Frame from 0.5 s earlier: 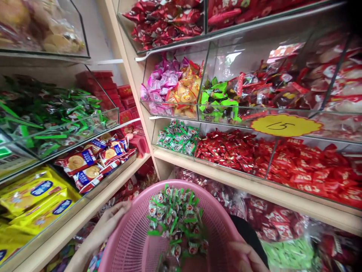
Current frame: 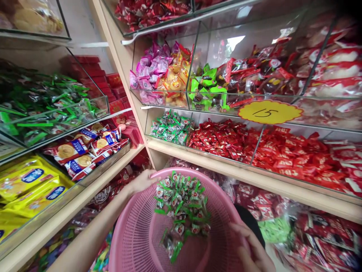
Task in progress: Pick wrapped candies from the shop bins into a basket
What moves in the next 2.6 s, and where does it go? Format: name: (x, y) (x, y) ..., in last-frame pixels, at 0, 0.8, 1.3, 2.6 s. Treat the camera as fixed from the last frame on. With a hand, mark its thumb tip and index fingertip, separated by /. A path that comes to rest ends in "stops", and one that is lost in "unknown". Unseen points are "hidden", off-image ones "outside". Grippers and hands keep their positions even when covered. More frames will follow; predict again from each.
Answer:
pink plastic basket: (178, 230) (186, 240) (183, 244) (190, 218)
pile of green-wrapped candies: (181, 207) (180, 204) (182, 209) (177, 193)
left hand: (162, 179)/(162, 181) (160, 183)/(157, 185) (159, 183)/(156, 186) (152, 183)/(149, 188)
right hand: (238, 241)/(234, 222) (175, 245)/(168, 238) (232, 238)/(227, 215) (240, 187)/(232, 180)

